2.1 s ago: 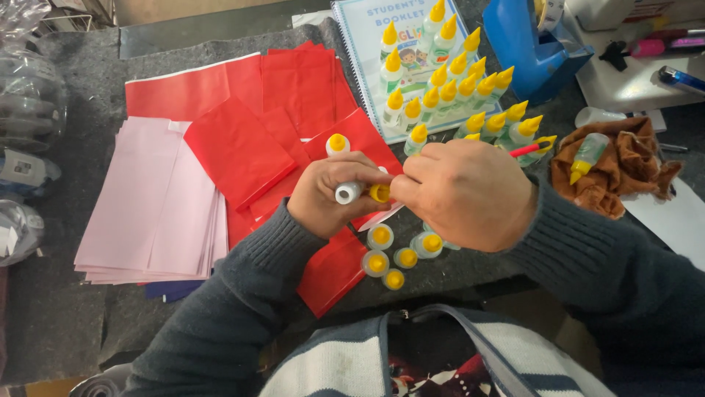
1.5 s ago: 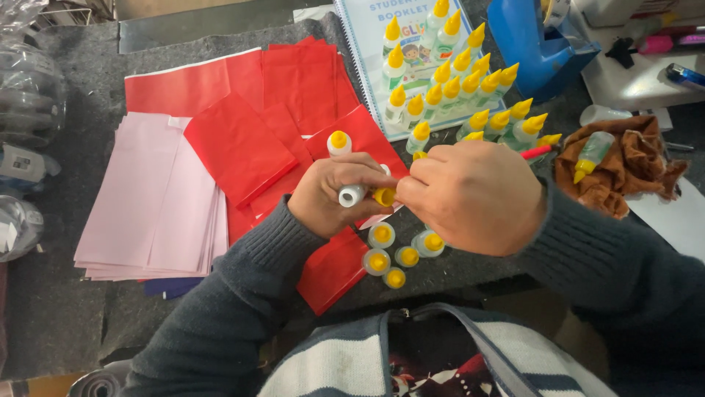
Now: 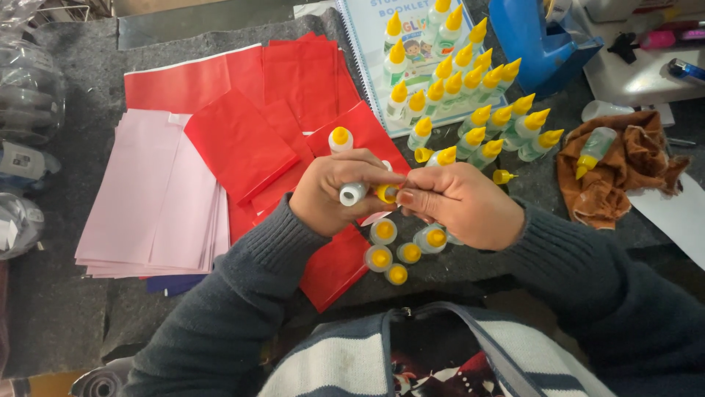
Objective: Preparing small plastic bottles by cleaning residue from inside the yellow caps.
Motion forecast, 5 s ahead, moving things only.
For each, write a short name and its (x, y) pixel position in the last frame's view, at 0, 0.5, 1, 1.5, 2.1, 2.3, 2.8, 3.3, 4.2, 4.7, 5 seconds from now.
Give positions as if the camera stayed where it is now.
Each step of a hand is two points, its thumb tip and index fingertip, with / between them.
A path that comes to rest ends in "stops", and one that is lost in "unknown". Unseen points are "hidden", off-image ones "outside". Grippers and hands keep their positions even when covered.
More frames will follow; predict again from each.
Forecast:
red craft knife: hidden hidden hidden (535, 205) hidden hidden hidden hidden (530, 213) (525, 206) (525, 181)
right hand: (402, 199)/(401, 213) (416, 195)/(426, 219) (481, 176)/(481, 205) (401, 195)/(416, 197) (398, 197)/(404, 198) (399, 201)/(407, 208) (402, 200)/(412, 220) (398, 199)/(403, 216) (400, 197)/(418, 207) (399, 201)/(417, 208) (401, 208)/(421, 207)

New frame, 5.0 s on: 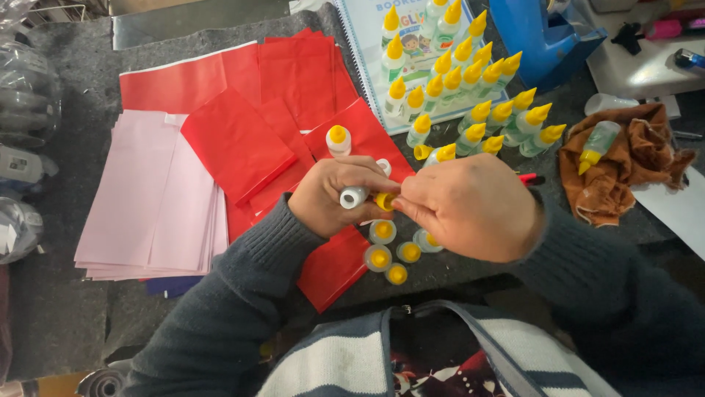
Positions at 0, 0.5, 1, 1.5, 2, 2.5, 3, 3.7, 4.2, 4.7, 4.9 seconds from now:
red craft knife: (527, 178) (531, 187) (536, 196) (541, 205) (552, 212) (546, 196) (548, 193) (537, 192) (523, 175) (510, 168) (501, 163)

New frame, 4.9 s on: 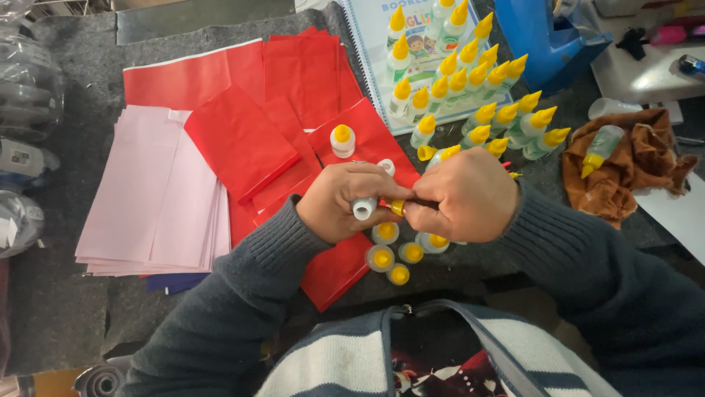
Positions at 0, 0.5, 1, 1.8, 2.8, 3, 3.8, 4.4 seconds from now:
uncapped small plastic bottle: (365, 207) (358, 205) (355, 198) (359, 197) (362, 202) (360, 202) (353, 190) (358, 191)
yellow nozzle cap: (397, 206) (395, 206) (395, 203) (393, 201) (395, 202) (393, 200) (391, 190) (395, 192)
red craft knife: (506, 164) hidden hidden (542, 152) hidden hidden hidden hidden
left hand: (394, 222)/(407, 193) (394, 223)/(407, 196) (390, 221)/(404, 191) (390, 221)/(403, 192) (394, 221)/(402, 191) (393, 220)/(401, 190) (389, 207)/(398, 178) (390, 209)/(407, 178)
right hand: (407, 211)/(433, 209) (414, 207)/(428, 213) (421, 208)/(439, 211) (408, 210)/(434, 197) (407, 206)/(433, 205) (406, 204)/(430, 206) (538, 180)/(581, 194) (628, 175)/(670, 182)

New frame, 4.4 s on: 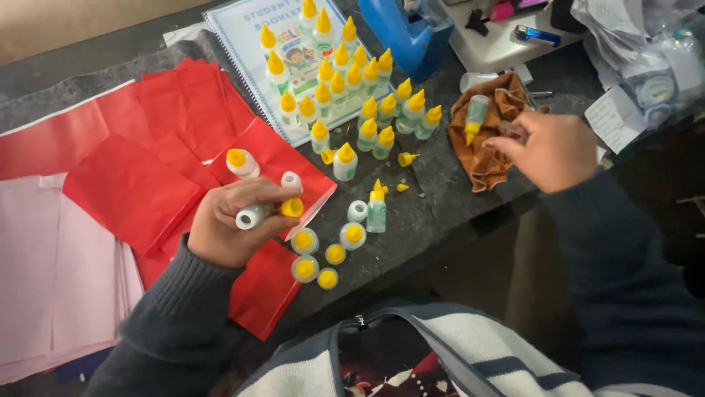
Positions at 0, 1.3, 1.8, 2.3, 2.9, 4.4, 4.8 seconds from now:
uncapped small plastic bottle: (252, 216) (248, 214) (235, 222) (235, 222) (233, 223) (230, 215) (230, 214)
yellow nozzle cap: (291, 207) (288, 210) (278, 222) (280, 221) (279, 222) (275, 214) (275, 210)
red craft knife: hidden hidden (494, 156) (407, 163) (406, 165) (289, 210) (422, 205)
left hand: (291, 225)/(298, 191) (288, 230)/(292, 200) (280, 244)/(280, 212) (279, 241)/(278, 207) (278, 242)/(281, 210) (275, 234)/(271, 205) (276, 232)/(271, 201)
right hand: (492, 142)/(523, 140) (487, 163)/(500, 168) (488, 161)/(483, 139) (338, 230)/(301, 206) (321, 223)/(299, 200) (305, 223)/(317, 222) (312, 217)/(323, 223)

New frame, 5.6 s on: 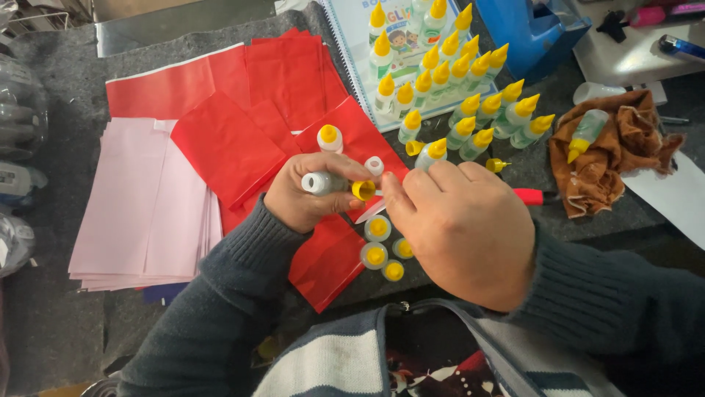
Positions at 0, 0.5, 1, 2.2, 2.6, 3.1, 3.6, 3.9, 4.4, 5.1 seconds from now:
uncapped small plastic bottle: (323, 183) (326, 185) (324, 184) (330, 184) (333, 185) (331, 184) (337, 194) (337, 195) stops
yellow nozzle cap: (363, 190) (367, 194) (367, 191) (370, 197) (373, 198) (371, 188) (376, 193) (377, 194) (377, 196) (375, 199)
red craft knife: (525, 196) (523, 183) (526, 193) (534, 180) (528, 184) (515, 195) hidden hidden hidden hidden
left hand: (357, 207)/(362, 181) (359, 210)/(366, 183) (360, 208)/(366, 180) (360, 210)/(369, 183) (361, 211)/(373, 184) (364, 202)/(373, 175) (372, 213)/(384, 184) stops
right hand: (407, 210)/(399, 181) (404, 221)/(388, 193) (399, 213)/(387, 190) (414, 224)/(397, 196) (401, 214)/(390, 193) (399, 211)/(390, 194) (386, 205)/(401, 203) stops

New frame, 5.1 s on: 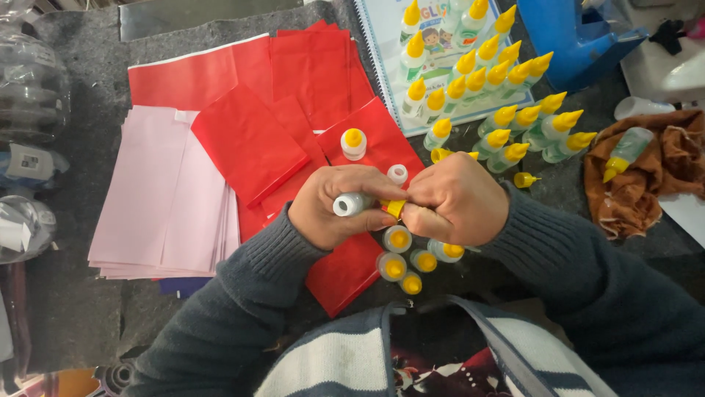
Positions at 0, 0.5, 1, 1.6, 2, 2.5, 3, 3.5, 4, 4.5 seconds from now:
uncapped small plastic bottle: (351, 204) (348, 200) (342, 190) (342, 186) (344, 187) (346, 188) (348, 197) (346, 199) (342, 204) (340, 200)
yellow nozzle cap: (394, 207) (393, 208) (387, 201) (386, 197) (387, 199) (385, 196) (389, 205) (388, 205) (387, 202) (388, 198)
red craft knife: hidden hidden hidden (547, 193) (553, 192) (543, 189) (528, 183) hidden hidden hidden
left hand: (390, 225)/(403, 199) (384, 225)/(397, 197) (378, 217)/(385, 188) (377, 211)/(386, 184) (376, 212)/(386, 185) (378, 211)/(388, 186) (384, 220)/(396, 194) (384, 223)/(397, 195) (382, 220)/(388, 193) (380, 215)/(387, 189)
right hand: (408, 216)/(426, 215) (410, 221)/(443, 220) (408, 214)/(426, 215) (401, 207)/(421, 206) (402, 211)/(424, 210) (405, 204)/(421, 204) (402, 217)/(420, 214) (400, 213)/(419, 213) (407, 205)/(423, 210) (410, 202)/(443, 217)

